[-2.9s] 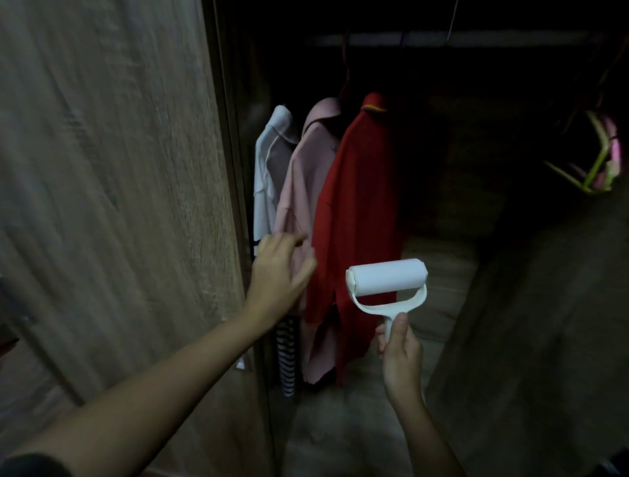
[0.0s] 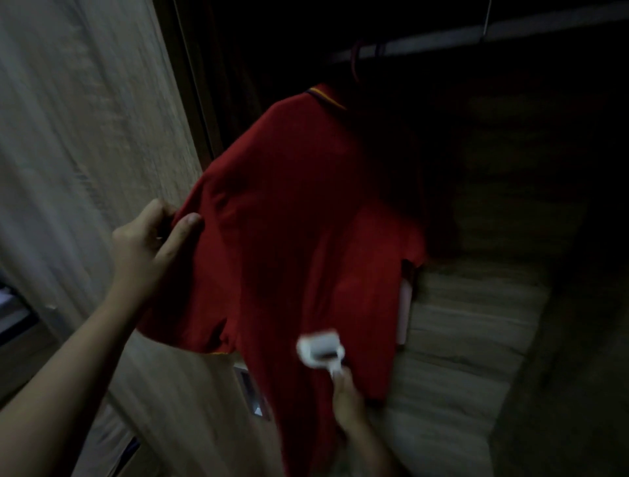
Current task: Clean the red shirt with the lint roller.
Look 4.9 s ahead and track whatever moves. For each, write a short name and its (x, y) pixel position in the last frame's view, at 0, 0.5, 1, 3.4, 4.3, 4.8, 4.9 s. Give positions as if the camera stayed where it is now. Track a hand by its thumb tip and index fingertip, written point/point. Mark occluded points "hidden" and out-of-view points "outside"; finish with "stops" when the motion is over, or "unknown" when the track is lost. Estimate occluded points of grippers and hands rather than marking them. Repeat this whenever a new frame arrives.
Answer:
white lint roller: hidden (352, 265) (327, 249) (317, 253) (330, 251) (337, 249) (330, 306)

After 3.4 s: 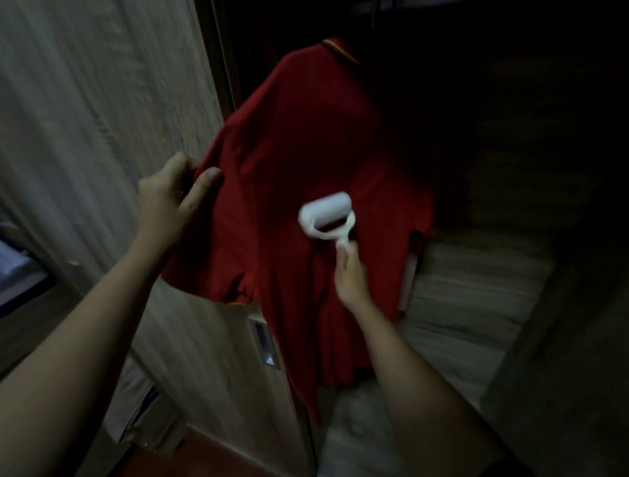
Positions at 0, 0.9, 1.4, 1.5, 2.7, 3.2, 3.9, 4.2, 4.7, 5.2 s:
white lint roller: (328, 217) (341, 216) (348, 215) (339, 270) (514, 198) (558, 222) hidden hidden hidden hidden
red shirt with yellow and navy trim: (307, 202) (306, 206) (305, 209) (306, 209) (413, 248) (447, 270) (456, 174) stops

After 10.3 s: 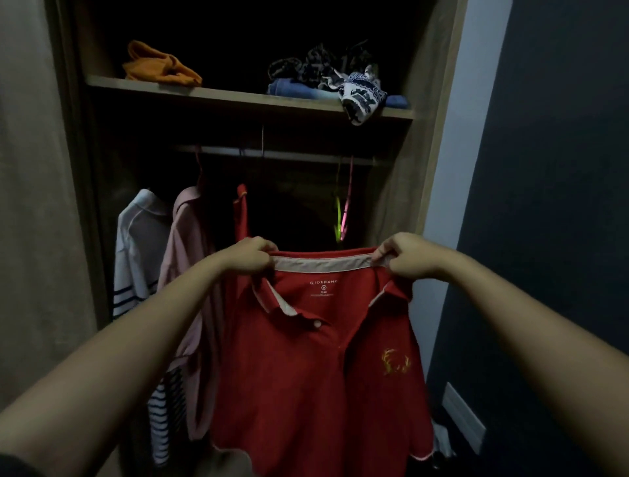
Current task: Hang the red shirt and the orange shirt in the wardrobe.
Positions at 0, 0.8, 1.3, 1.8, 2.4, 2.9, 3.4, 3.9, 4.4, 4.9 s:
red polo shirt with white trim: (322, 369) (370, 335) (343, 354) (349, 367) (345, 391) (416, 396) (398, 424) (377, 409) (333, 386) (311, 395)
green plastic hanger: (338, 218) (335, 214) (284, 231) (219, 276) (297, 267) (373, 268) (426, 302) (386, 283) (336, 266) (315, 287)
left hand: (279, 265)/(284, 265) (334, 194)/(334, 199) (275, 226)/(270, 229) (165, 291)/(184, 280) (240, 267)/(241, 255) (310, 380)/(310, 324) (275, 346)/(308, 311) (348, 326)/(343, 278) (255, 269)/(261, 257) (233, 299)/(235, 298)
right hand: (385, 260)/(367, 261) (378, 241)/(368, 228) (354, 259)/(348, 242) (354, 259)/(352, 243) (317, 231)/(330, 234) (403, 227)/(414, 244) (460, 285)/(458, 293) (417, 264)/(417, 281) (426, 265)/(409, 270) (376, 279)/(371, 257)

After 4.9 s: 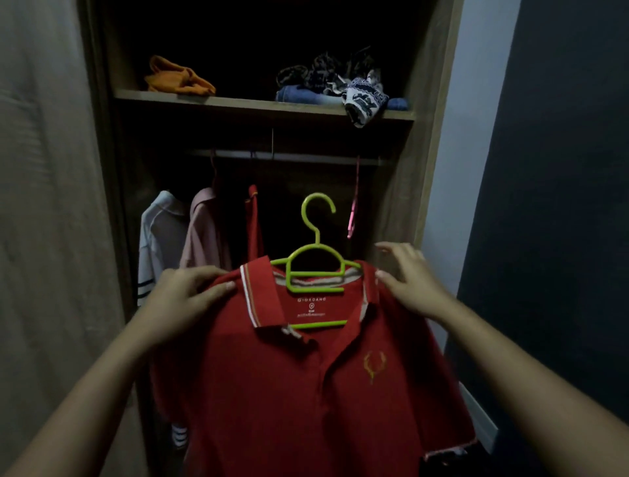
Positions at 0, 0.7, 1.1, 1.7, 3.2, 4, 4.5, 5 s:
red polo shirt with white trim: (314, 379) (297, 313) (287, 251) (271, 226) hidden (274, 337) stops
green plastic hanger: (316, 275) (294, 213) (284, 174) (276, 158) hidden (298, 175) stops
orange shirt: (179, 79) (179, 79) (179, 79) (179, 79) (316, 150) (400, 313) (400, 331) (391, 366)
left hand: (242, 285)/(244, 285) (268, 223)/(246, 214) (248, 220)/(246, 195) (237, 177)/(216, 151) (283, 91)/(299, 47) (341, 204)/(347, 219) (327, 272)/(324, 270) (304, 265)/(312, 278)
right hand: (375, 271)/(371, 251) (284, 231)/(283, 226) (288, 186)/(282, 186) (272, 156)/(274, 154) (363, 45)/(361, 36) (429, 180)/(427, 201) (410, 161)/(398, 178) (422, 259)/(442, 242)

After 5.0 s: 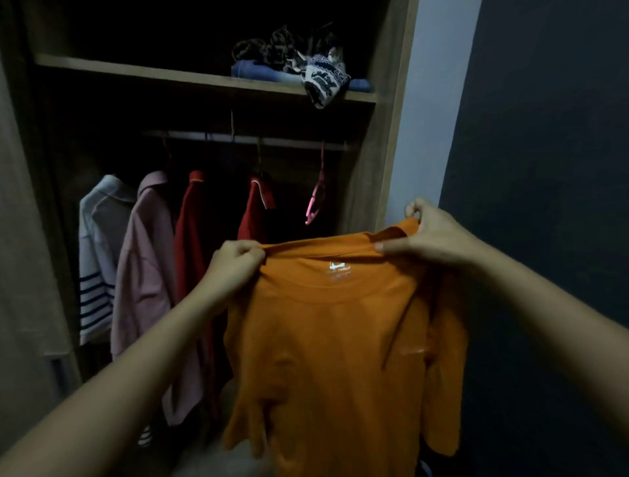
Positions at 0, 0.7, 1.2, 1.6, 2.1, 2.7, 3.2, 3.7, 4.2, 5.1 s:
orange shirt: (344, 354) (345, 301) (361, 287) (350, 326) (343, 359) (332, 371) (344, 352) (348, 363) (348, 378) (283, 382)
pink plastic hanger: (316, 199) (316, 199) (322, 181) (293, 214) (212, 267) (274, 267) (295, 258) (284, 245) (365, 240) (305, 246)
left hand: (260, 253)/(268, 266) (312, 191)/(304, 189) (326, 180)/(323, 184) (279, 235)/(281, 249) (147, 286)/(160, 279) (208, 286)/(217, 264) (233, 280)/(242, 257) (252, 291)/(248, 269) (236, 322)/(238, 327) (220, 247)/(231, 240)
right hand: (379, 245)/(399, 226) (371, 215)/(341, 211) (388, 214)/(361, 205) (372, 242)/(352, 226) (347, 261)/(340, 235) (348, 243)/(323, 217) (322, 235)/(287, 214) (346, 211)/(354, 204) (436, 218)/(434, 218) (385, 257)/(381, 276)

